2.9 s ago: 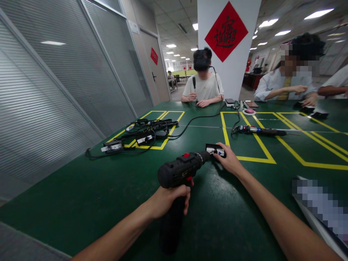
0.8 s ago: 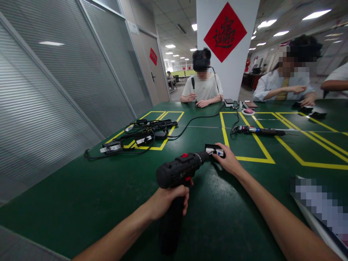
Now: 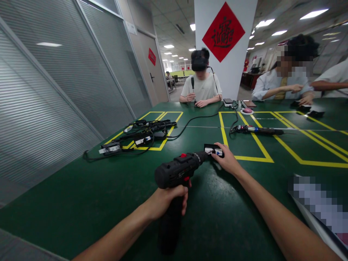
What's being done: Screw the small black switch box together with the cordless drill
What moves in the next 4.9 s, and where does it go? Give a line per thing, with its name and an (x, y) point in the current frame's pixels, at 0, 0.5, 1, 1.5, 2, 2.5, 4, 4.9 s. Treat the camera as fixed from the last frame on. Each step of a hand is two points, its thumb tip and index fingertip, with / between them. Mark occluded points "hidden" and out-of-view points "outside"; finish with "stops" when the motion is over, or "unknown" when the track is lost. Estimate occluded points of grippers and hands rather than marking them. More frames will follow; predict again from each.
left hand: (188, 189)/(192, 187) (190, 189)/(193, 187) (193, 193)/(192, 202) (193, 193)/(196, 194) (192, 193)/(193, 203) (193, 192)/(194, 193) (191, 190)/(194, 187) (193, 191)/(194, 191)

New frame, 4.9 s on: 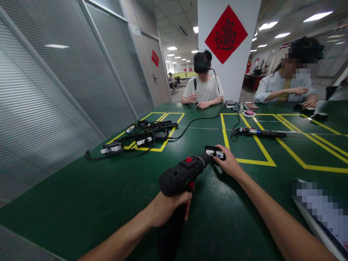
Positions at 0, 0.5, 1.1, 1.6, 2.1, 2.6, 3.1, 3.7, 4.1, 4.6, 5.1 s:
left hand: (193, 194)/(194, 194) (192, 193)/(195, 195) (193, 193)/(190, 205) (193, 193)/(195, 193) stops

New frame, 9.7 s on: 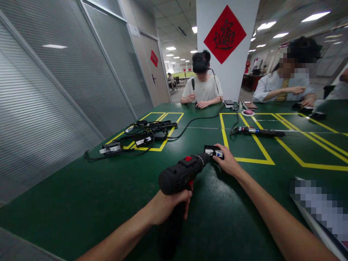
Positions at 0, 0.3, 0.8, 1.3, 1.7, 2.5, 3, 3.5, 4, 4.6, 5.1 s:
left hand: (193, 194)/(194, 194) (193, 193)/(195, 192) (193, 193)/(194, 193) (193, 192)/(194, 193) (193, 192)/(195, 195) (193, 192)/(195, 193) (193, 193)/(194, 194) (194, 192)/(197, 188) (194, 193)/(198, 184) (193, 193)/(194, 192) (193, 194)/(194, 191)

